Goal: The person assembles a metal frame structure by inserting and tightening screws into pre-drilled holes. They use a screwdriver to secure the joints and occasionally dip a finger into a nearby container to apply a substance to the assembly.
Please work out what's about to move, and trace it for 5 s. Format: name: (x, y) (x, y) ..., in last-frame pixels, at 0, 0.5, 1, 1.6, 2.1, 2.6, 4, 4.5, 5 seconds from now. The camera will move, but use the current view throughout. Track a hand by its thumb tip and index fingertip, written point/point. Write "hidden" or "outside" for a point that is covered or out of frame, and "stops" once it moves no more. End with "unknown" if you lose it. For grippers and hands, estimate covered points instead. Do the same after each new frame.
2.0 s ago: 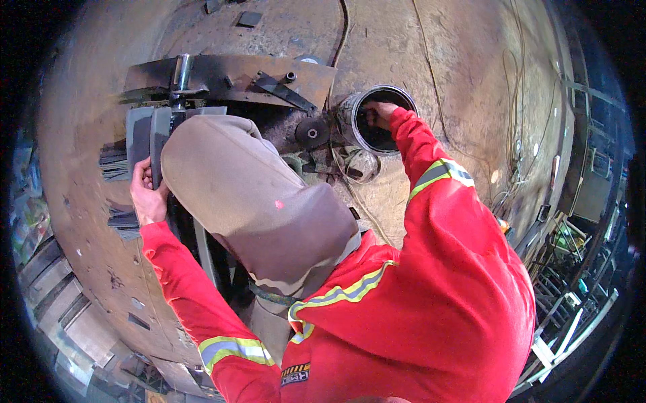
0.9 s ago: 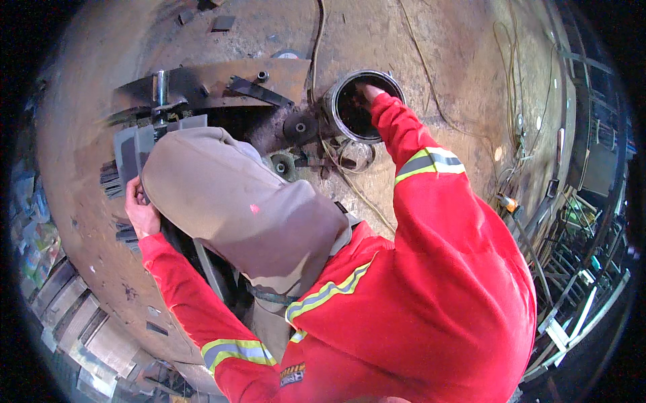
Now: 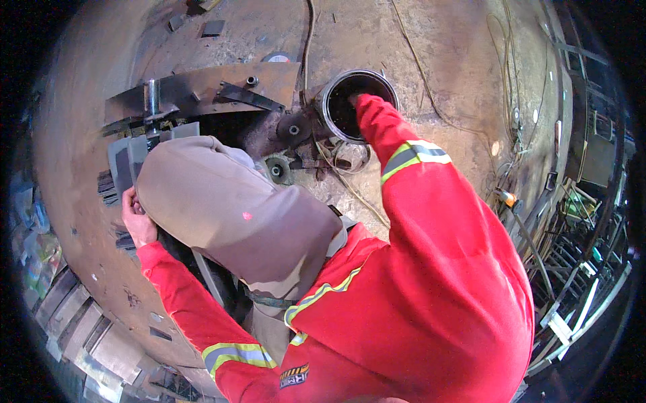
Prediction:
right hand: (350, 101)/(351, 103) (354, 84)/(347, 83) (342, 104)/(346, 109) (349, 88)/(353, 97) (346, 81)/(350, 86) (334, 103)/(338, 105) (354, 98)/(356, 100) (373, 108)/(375, 102) (365, 103)/(365, 90)

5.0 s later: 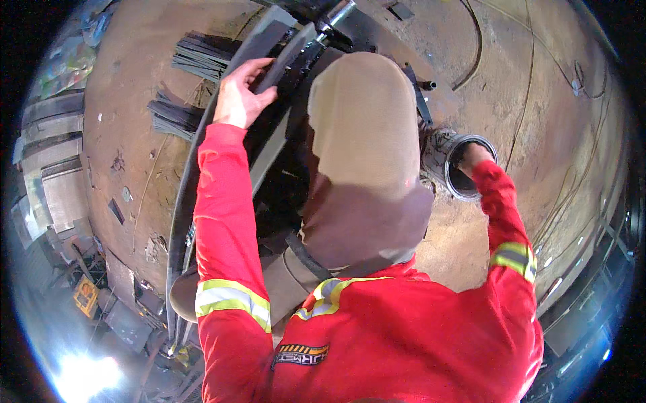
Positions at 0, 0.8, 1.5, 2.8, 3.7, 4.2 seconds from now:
small silver bolt: hidden hidden (275, 98) (206, 205) (252, 126) (279, 91)
left hand: (271, 88)/(270, 62) (277, 82)/(268, 56) (239, 103)/(237, 94) (205, 206)/(204, 207) (221, 193)/(219, 199) (226, 195)/(223, 189)
right hand: (464, 165)/(469, 156) (292, 86)/(293, 91) (297, 72)/(277, 77) (213, 212)/(215, 205) (244, 181)/(251, 176) (278, 92)/(283, 94)

